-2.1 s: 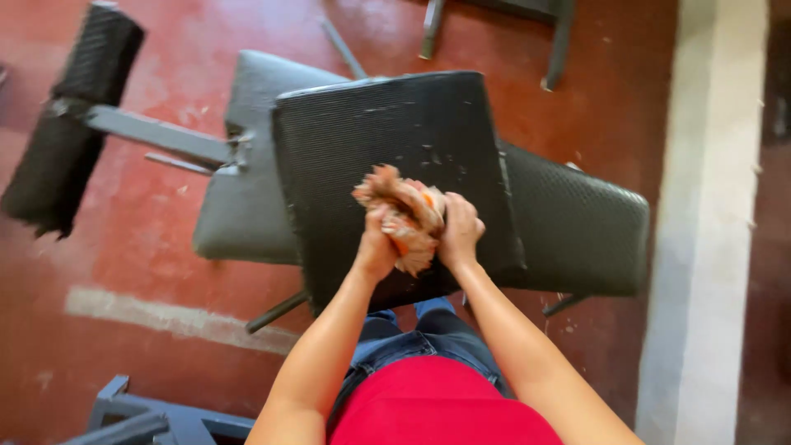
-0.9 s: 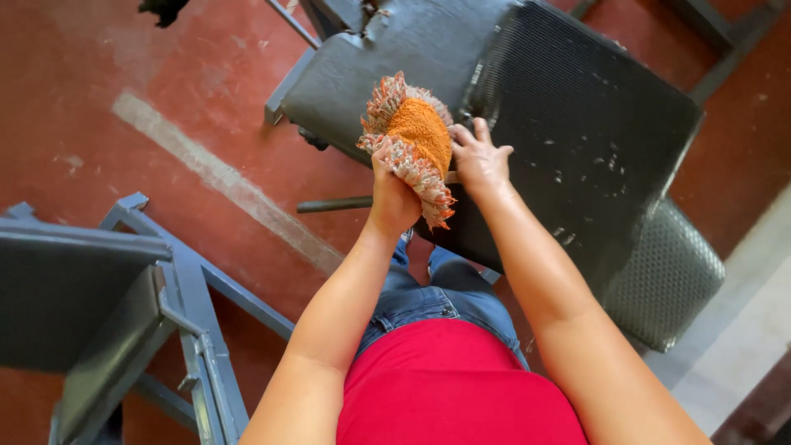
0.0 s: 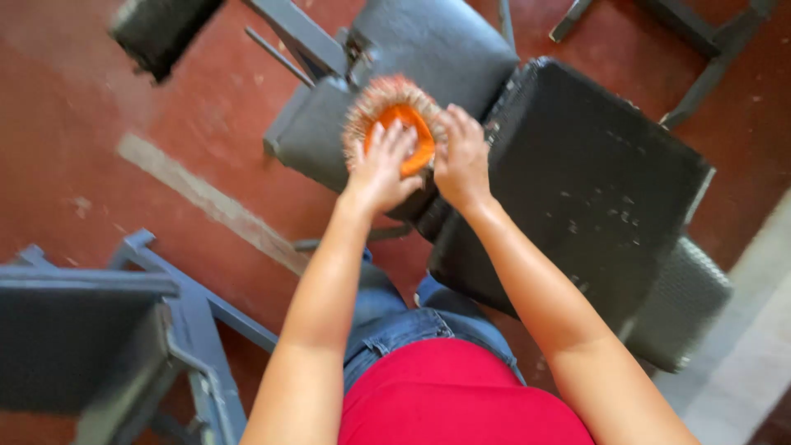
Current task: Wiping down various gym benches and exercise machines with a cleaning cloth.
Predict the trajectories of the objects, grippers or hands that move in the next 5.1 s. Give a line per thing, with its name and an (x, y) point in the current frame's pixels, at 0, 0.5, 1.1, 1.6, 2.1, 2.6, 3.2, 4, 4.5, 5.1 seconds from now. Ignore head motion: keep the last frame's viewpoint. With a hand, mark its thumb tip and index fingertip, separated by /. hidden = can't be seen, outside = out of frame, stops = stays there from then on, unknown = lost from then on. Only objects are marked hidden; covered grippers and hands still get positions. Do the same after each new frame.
round orange and white fringed mop cloth: (394, 130) (394, 114) (409, 65) (409, 18) (455, 40) (449, 104) (366, 141) (470, 52) outside (329, 103)
left hand: (416, 181)/(410, 129) (383, 143)/(391, 116) (399, 94)/(404, 54) (395, 45)/(402, 18) (447, 69)/(461, 37) (428, 130)/(451, 108) (361, 169)/(371, 140) (451, 67)/(474, 49) (386, 18)/outside (316, 149)/(323, 107)
right hand: (440, 144)/(436, 114) (387, 153)/(394, 119) (398, 98)/(403, 66) (394, 43)/(397, 17) (440, 71)/(452, 40) (429, 144)/(443, 118) (355, 179)/(357, 147) (445, 89)/(459, 59) (383, 20)/outside (312, 150)/(314, 116)

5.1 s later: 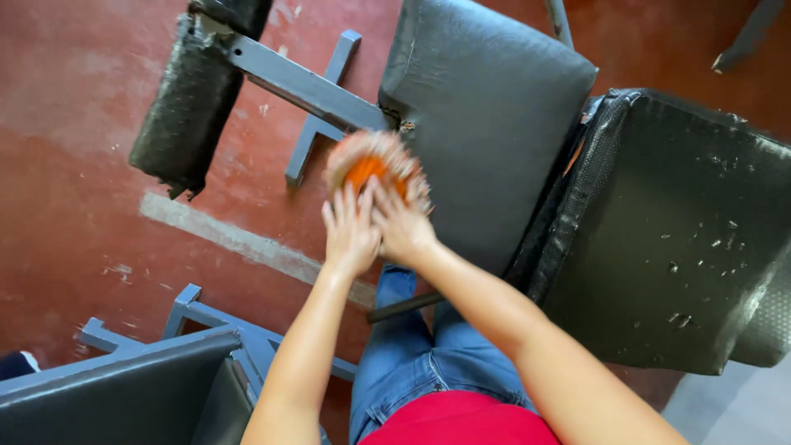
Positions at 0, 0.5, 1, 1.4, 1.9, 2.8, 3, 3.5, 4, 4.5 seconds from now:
round orange and white fringed mop cloth: (376, 179) (452, 231) (516, 138) (508, 59) (493, 84) (544, 244) (604, 291) (710, 357) (706, 390) (632, 381)
worn black square cushion pad: (667, 232) (667, 232) (667, 232) (667, 232) (667, 232) (667, 232) (657, 235) (709, 267) (392, 227) (518, 236)
left hand: (372, 231)/(371, 187) (446, 279)/(455, 240) (512, 187)/(524, 142) (500, 107)/(510, 58) (484, 141)/(495, 95) (481, 279)/(472, 272) (555, 306)/(512, 284) (607, 335)/(589, 323) (435, 339)/(424, 332) (442, 318)/(459, 298)
right hand: (369, 236)/(363, 198) (452, 290)/(444, 250) (493, 218)/(501, 157) (492, 132)/(490, 68) (479, 166)/(476, 103) (571, 242)/(555, 240) (652, 277)/(617, 255) outside/(758, 329) outside/(752, 363) (645, 357)/(636, 366)

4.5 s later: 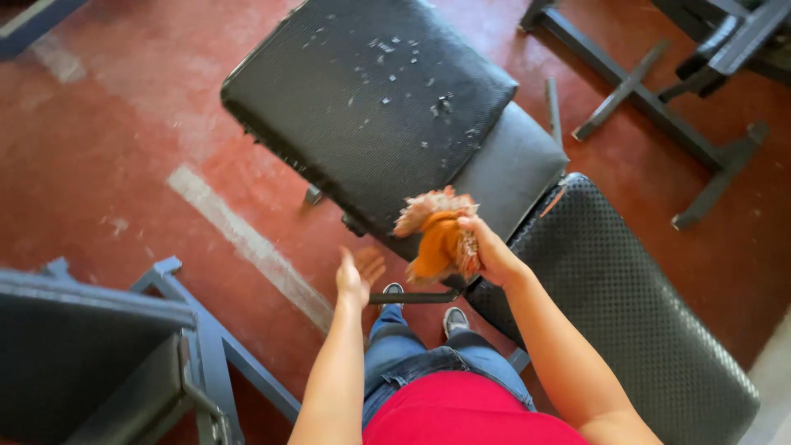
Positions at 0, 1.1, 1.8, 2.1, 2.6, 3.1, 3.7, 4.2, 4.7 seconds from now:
round orange and white fringed mop cloth: (439, 235) (409, 299) (357, 299) (437, 302) (472, 279) (572, 265) (534, 230) (534, 185) (541, 180)
left hand: (342, 246)/(366, 246) (431, 306)/(427, 305) (365, 295)/(360, 290) (444, 304)/(447, 317) (504, 314)/(490, 303) (548, 275)/(551, 245) (538, 242)/(541, 215) (536, 203)/(539, 173) (550, 206)/(546, 163)
right hand: (448, 206)/(446, 227) (428, 314)/(415, 300) (429, 337)/(416, 320) (446, 322)/(435, 311) (515, 263)/(506, 249) (581, 261)/(579, 251) (529, 255)/(533, 225) (529, 217)/(537, 181) (526, 233)/(543, 214)

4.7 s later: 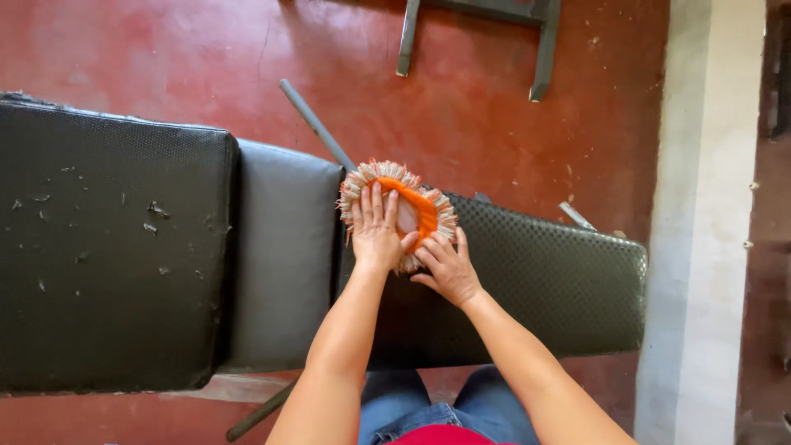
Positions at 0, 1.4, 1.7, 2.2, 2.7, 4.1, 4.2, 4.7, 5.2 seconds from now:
round orange and white fringed mop cloth: (398, 214) (555, 325) (524, 348) (611, 345) (541, 340) (443, 334) (466, 330) (562, 327) (607, 336)
left hand: (420, 237)/(394, 193) (567, 365)/(564, 356) (558, 377)/(554, 365) (618, 353)/(603, 351) (539, 333)/(518, 343) (456, 327)/(426, 325) (477, 326)/(447, 322) (569, 321)/(545, 315) (615, 326)/(592, 321)
right hand: (412, 275)/(417, 249) (567, 293)/(570, 265) (559, 316)/(557, 305) (620, 334)/(603, 332) (547, 338)/(521, 338) (461, 331)/(434, 324) (482, 328)/(455, 321) (576, 326)/(554, 317) (622, 333)/(605, 329)

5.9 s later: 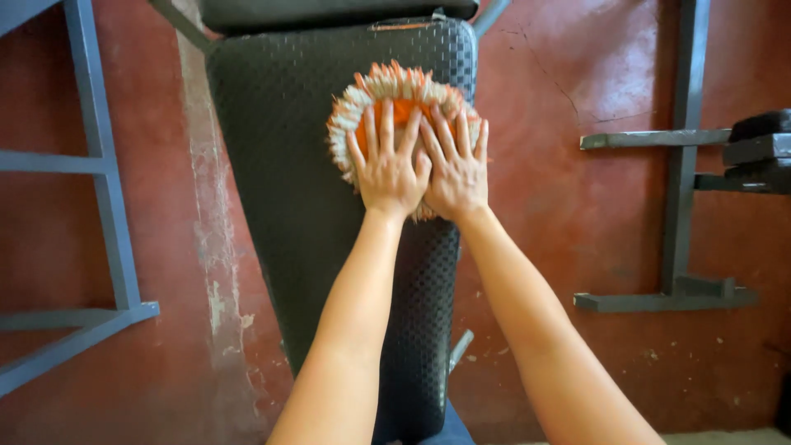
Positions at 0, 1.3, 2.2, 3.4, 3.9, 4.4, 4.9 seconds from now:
round orange and white fringed mop cloth: (405, 136) (444, 288) (418, 386) outside outside (430, 217) (440, 348)
left hand: (424, 153)/(420, 109) (454, 302)/(461, 269) (438, 400)/(415, 366) (394, 9)/outside (395, 9)/outside (445, 235)/(454, 204) (445, 370)/(450, 343)
right hand: (420, 153)/(419, 118) (450, 303)/(456, 274) (431, 414)/(422, 379) (389, 35)/outside (392, 26)/outside (430, 252)/(446, 216) (439, 375)/(450, 342)

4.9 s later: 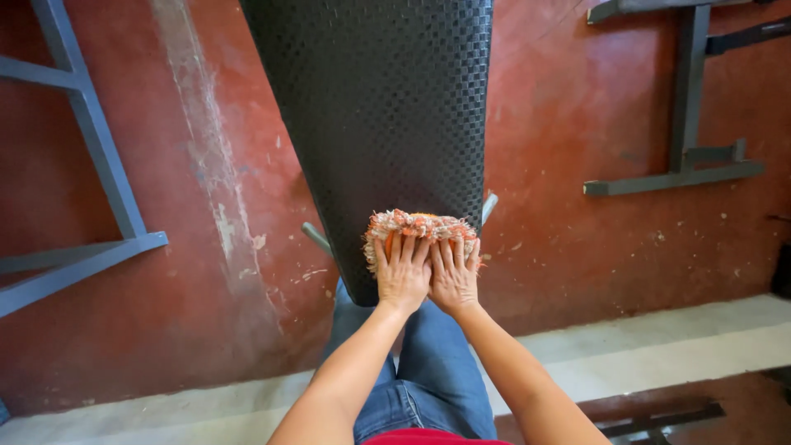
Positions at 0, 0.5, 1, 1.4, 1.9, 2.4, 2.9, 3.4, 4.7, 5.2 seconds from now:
round orange and white fringed mop cloth: (423, 244) (393, 214) (371, 118) (370, 24) outside outside outside outside (400, 207) (401, 161)
left hand: (429, 260)/(431, 232) (402, 225)/(402, 196) (383, 125)/(379, 89) (382, 36)/outside outside outside outside outside (411, 227)/(408, 193) (415, 179)/(415, 137)
right hand: (424, 272)/(432, 240) (402, 241)/(403, 205) (387, 145)/(382, 103) (386, 55)/(381, 10) outside outside outside outside (407, 238)/(410, 203) (410, 190)/(420, 154)

